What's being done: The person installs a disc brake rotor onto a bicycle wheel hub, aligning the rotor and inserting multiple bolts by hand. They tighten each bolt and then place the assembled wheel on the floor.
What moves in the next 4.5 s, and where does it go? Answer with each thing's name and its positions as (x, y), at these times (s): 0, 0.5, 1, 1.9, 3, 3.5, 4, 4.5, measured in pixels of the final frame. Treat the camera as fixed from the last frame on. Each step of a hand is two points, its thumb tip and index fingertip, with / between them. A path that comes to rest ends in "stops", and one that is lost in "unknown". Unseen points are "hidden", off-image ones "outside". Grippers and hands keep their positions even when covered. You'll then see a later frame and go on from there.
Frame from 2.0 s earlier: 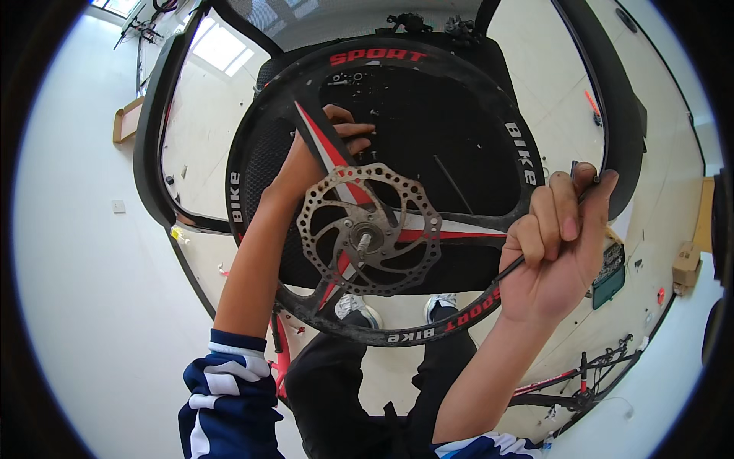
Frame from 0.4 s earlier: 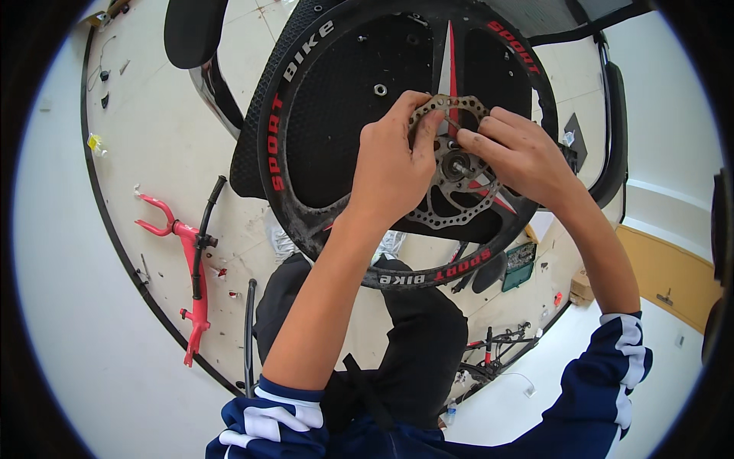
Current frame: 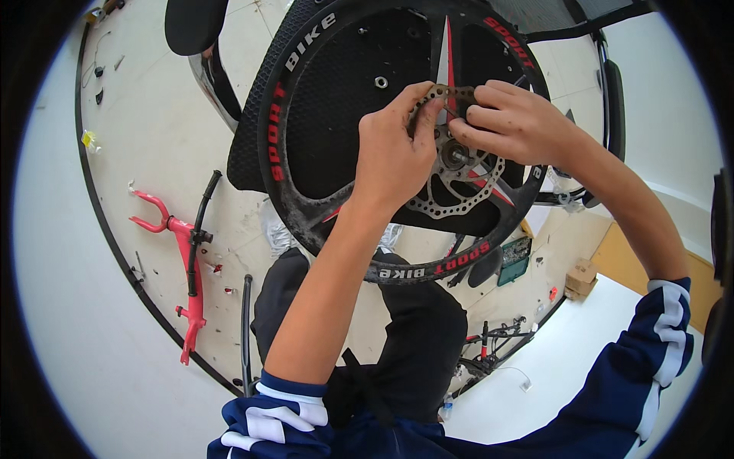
black three-spoke bicycle wheel: (407, 138) (414, 138) (424, 129) (430, 125) (419, 133) (420, 133) (411, 134) (402, 132)
silver disc brake rotor: (454, 153) (449, 154) (404, 174) (413, 170) (419, 150) (420, 147) (435, 148) (441, 146)
black L-shaped hex key: (522, 80) hidden hidden hidden (529, 180) (515, 139) hidden hidden
left hand: (439, 104)/(434, 92) (436, 107)/(430, 98) (397, 128)/(399, 129) (390, 127)/(394, 135) (401, 104)/(404, 117) (404, 101)/(408, 117) (410, 100)/(416, 118) (415, 98)/(422, 120)
right hand: (479, 133)/(458, 123) (477, 151)/(461, 131) (561, 191)/(547, 179) (448, 89)/(447, 79) (510, 152)/(515, 146) (504, 126)/(504, 128) (463, 144)/(468, 135) (460, 145)/(460, 137)

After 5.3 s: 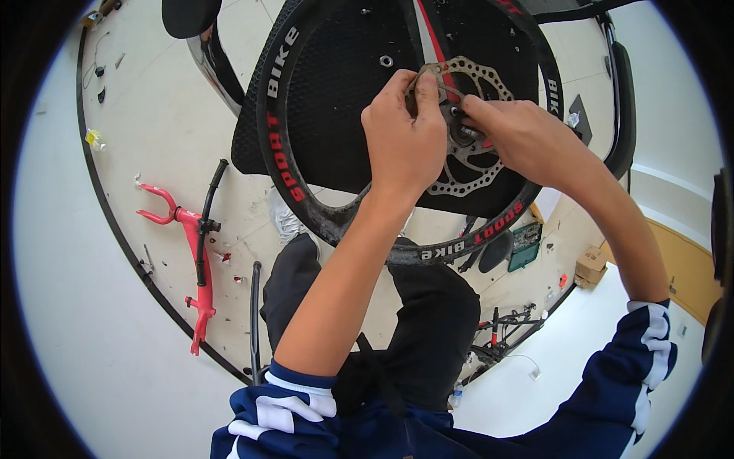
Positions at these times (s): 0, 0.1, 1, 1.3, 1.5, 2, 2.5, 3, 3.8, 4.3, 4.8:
black three-spoke bicycle wheel: (411, 117) (409, 119) (417, 116) (409, 111) (429, 112) (435, 117) stops
black L-shaped hex key: hidden hidden hidden hidden hidden (514, 150) (515, 133) (515, 129) (502, 94) (511, 100) (499, 114)
left hand: (426, 78)/(433, 98) (424, 80)/(426, 101) (436, 78)/(430, 83) (431, 78)/(422, 87) (439, 80)/(429, 92) (421, 74)/(416, 100) (412, 74)/(410, 96) (415, 75)/(402, 85) (446, 115)/(462, 100) (444, 113)/(458, 99) (441, 115)/(456, 103)
right hand: (484, 129)/(475, 114) (485, 121)/(469, 107) (479, 101)/(467, 94) (486, 35)/(480, 25) (544, 116)/(539, 121) (498, 135)/(495, 129) (515, 138)/(502, 137) (521, 137)/(513, 129) (509, 83)/(510, 70) (501, 94)/(508, 82) (476, 122)/(481, 103)

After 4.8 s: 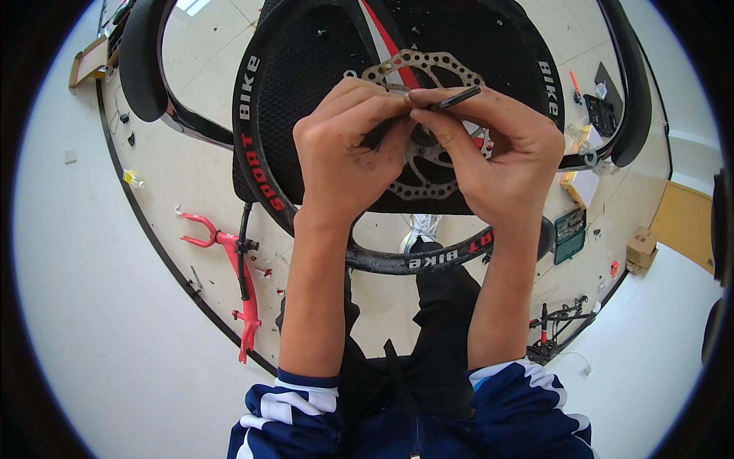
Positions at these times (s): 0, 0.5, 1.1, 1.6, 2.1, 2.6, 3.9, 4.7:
black three-spoke bicycle wheel: (399, 124) (399, 124) (393, 123) (396, 123) (397, 125) (394, 124) (384, 131) (387, 131)
black L-shaped hex key: (450, 102) (461, 90) (454, 68) (449, 76) (450, 76) hidden hidden hidden
left hand: (401, 117)/(407, 102) (404, 111)/(401, 87) (408, 90)/(387, 65) (409, 92)/(391, 63) (403, 88)/(387, 64) (404, 91)/(387, 64) (405, 89)/(392, 61) (406, 87)/(394, 66)
right hand: (427, 117)/(421, 97) (499, 71)/(487, 48) (441, 82)/(431, 72) (431, 90)/(421, 78) (428, 88)/(419, 76) (429, 106)/(417, 95) (444, 97)/(414, 95) (450, 106)/(421, 96)

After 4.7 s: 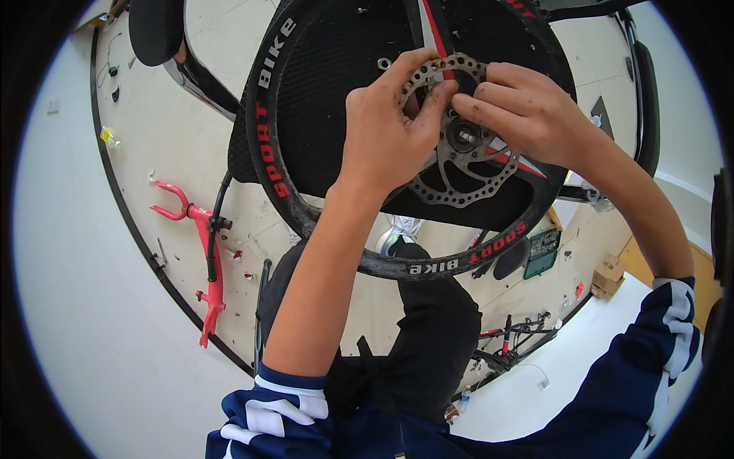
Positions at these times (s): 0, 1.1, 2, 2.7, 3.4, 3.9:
black three-spoke bicycle wheel: (413, 129) (414, 129) (414, 127) (430, 131) (443, 128) (437, 122)
black L-shaped hex key: hidden hidden (492, 124) (481, 152) (487, 149) (486, 148)
left hand: (446, 89)/(437, 64) (445, 88)/(436, 60) (447, 82)/(438, 57) (443, 92)/(432, 64) (454, 158)/(433, 59) (456, 144)/(467, 76)
right hand: (482, 118)/(459, 102) (475, 134)/(463, 112) (525, 142)/(530, 140) (500, 175)/(504, 180) (481, 161)/(506, 151) (455, 200)/(515, 160)

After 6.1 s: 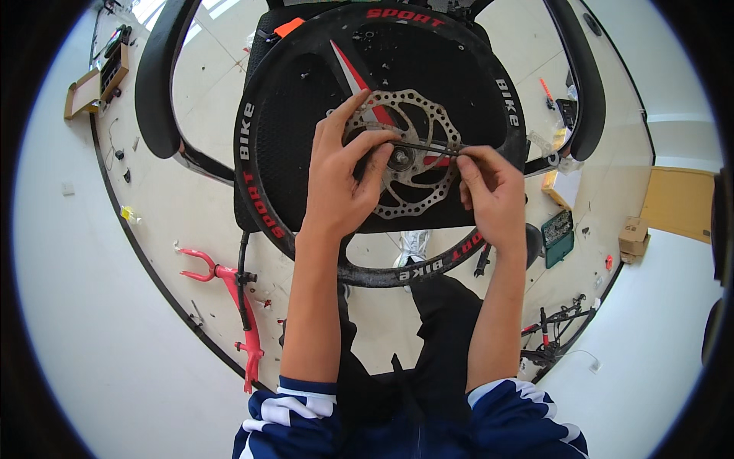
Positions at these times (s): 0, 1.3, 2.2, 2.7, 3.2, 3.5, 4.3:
black three-spoke bicycle wheel: (382, 145) (355, 164) (351, 162) (362, 158) (358, 160) stops
silver disc brake rotor: (399, 154) (350, 221) (379, 182) (384, 170) (385, 160) stops
black L-shaped hex key: (424, 147) (547, 150) (491, 153) (440, 144) (422, 129) (431, 128) (457, 127)
small rotor bolt: hidden (388, 138) (420, 143) (391, 151) (388, 137) (391, 143) (391, 143)
left hand: (391, 153)/(395, 131) (273, 195)/(294, 221) (324, 137)/(336, 174) (330, 125)/(345, 158) (333, 114)/(350, 146) (332, 116)/(347, 148) (337, 112)/(349, 145)
right hand: (459, 162)/(455, 163) (587, 181)/(573, 171) (428, 144)/(426, 136) (399, 155)/(401, 149) (391, 139)/(403, 138) (449, 119)/(434, 129) (476, 114)/(454, 118)

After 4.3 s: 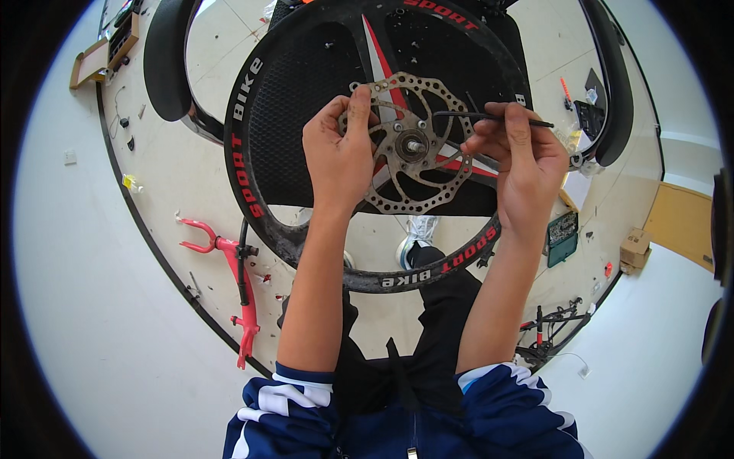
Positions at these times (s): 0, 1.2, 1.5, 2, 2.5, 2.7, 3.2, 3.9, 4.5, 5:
black three-spoke bicycle wheel: (381, 140) (386, 137) (387, 135) (386, 136) (387, 140) (387, 141) (383, 145) (378, 148) (377, 151) (378, 161)
silver disc brake rotor: (409, 143) (406, 158) (406, 163) (406, 167) (404, 166) (405, 167) (404, 166) (404, 165) (404, 163) (398, 169)
black L-shaped hex key: (491, 117) (465, 136) (460, 144) (461, 156) (460, 154) (490, 148) (469, 135) (440, 204) (440, 191) (449, 193)
left hand: (366, 87)/(375, 122) (402, 129)/(399, 111) (405, 154)/(414, 139) (405, 174)/(412, 159) (383, 159)/(400, 145) (384, 164)/(401, 147) (391, 164)/(403, 150) (385, 167)/(400, 148) (386, 168)/(400, 149) (411, 184)/(420, 169)
right hand: (513, 107)/(488, 107) (486, 132)/(466, 124) (478, 140)/(460, 130) (476, 154)/(464, 143) (474, 152)/(464, 146) (509, 146)/(497, 137) (458, 147)/(455, 128) (419, 175)/(421, 166) (418, 175)/(417, 160) (423, 174)/(421, 153)

